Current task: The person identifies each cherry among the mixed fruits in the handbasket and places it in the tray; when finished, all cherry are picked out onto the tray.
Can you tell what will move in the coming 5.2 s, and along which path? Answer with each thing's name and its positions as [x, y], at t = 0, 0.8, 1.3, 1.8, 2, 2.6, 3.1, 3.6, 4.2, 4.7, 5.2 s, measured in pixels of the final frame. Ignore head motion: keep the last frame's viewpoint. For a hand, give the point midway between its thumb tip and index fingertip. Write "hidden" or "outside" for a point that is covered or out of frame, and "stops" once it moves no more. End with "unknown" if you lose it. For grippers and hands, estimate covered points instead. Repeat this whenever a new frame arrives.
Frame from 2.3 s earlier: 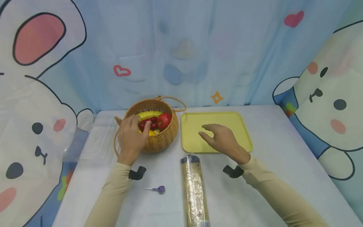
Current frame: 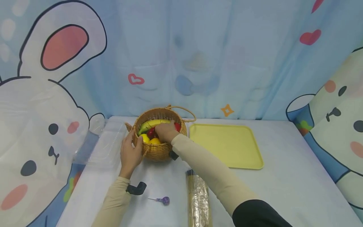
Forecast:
dark red cherry: hidden [165, 123] [191, 123] [200, 138] [200, 140] hidden hidden hidden hidden hidden hidden
dark red cherry: [164, 123] [164, 123] [164, 123] [164, 123] [164, 123] [164, 123] [164, 123] hidden hidden [161, 124] [169, 111]
right hand: [172, 136] [174, 123] [199, 126] [208, 138] [208, 141] [206, 137] [178, 117] [169, 124] [172, 130] [171, 123] [176, 111]

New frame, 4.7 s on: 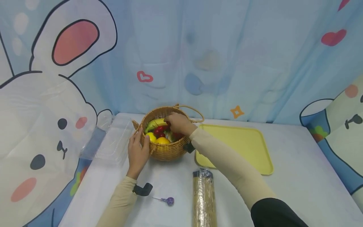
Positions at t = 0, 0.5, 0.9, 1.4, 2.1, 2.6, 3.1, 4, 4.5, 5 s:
dark red cherry: [168, 123] [178, 111] [200, 115] [221, 132] [223, 147] stops
right hand: [178, 123] [185, 111] [208, 116] [228, 131] [230, 146] [229, 143] [201, 123] [165, 135] [164, 136] [167, 129]

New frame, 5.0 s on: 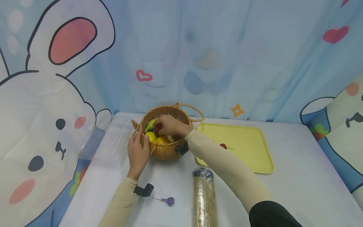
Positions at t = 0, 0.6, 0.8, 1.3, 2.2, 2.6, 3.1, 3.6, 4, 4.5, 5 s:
dark red cherry: [158, 127] [175, 116] [187, 115] [217, 125] [237, 147] [238, 149] stops
right hand: [167, 129] [183, 116] [194, 116] [223, 126] [244, 146] [245, 149] [241, 136] [186, 118] [176, 130] [178, 134] [178, 133]

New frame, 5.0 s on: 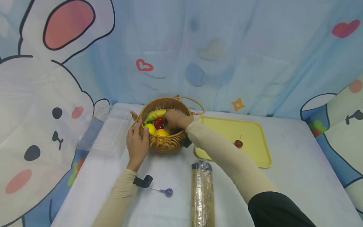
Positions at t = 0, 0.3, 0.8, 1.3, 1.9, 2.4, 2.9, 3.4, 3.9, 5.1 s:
dark red cherry: hidden hidden hidden [164, 122] [173, 111] [202, 108] [218, 135] [215, 147] stops
right hand: [178, 126] [177, 126] [178, 128] [176, 126] [180, 113] [209, 110] [225, 135] [223, 146] [215, 127] [168, 129]

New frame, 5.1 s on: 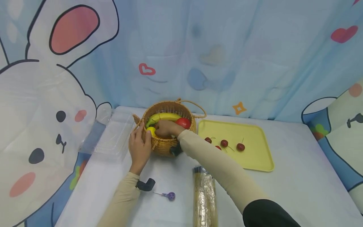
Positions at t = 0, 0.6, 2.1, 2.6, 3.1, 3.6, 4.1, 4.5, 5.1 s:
dark red cherry: hidden [165, 116] [247, 154] [247, 155] stops
right hand: [170, 132] [172, 118] [254, 152] [255, 150] [203, 118] [174, 126] [172, 129] [171, 128] [171, 120]

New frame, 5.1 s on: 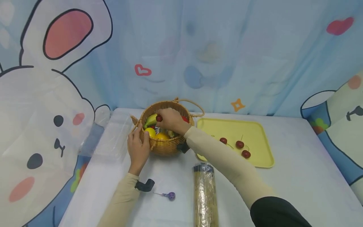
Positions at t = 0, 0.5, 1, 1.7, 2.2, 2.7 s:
dark red cherry: [159, 118] [179, 107] [212, 113] [225, 129] [224, 130] hidden
right hand: [169, 120] [186, 108] [218, 114] [230, 131] [230, 127] [181, 111]

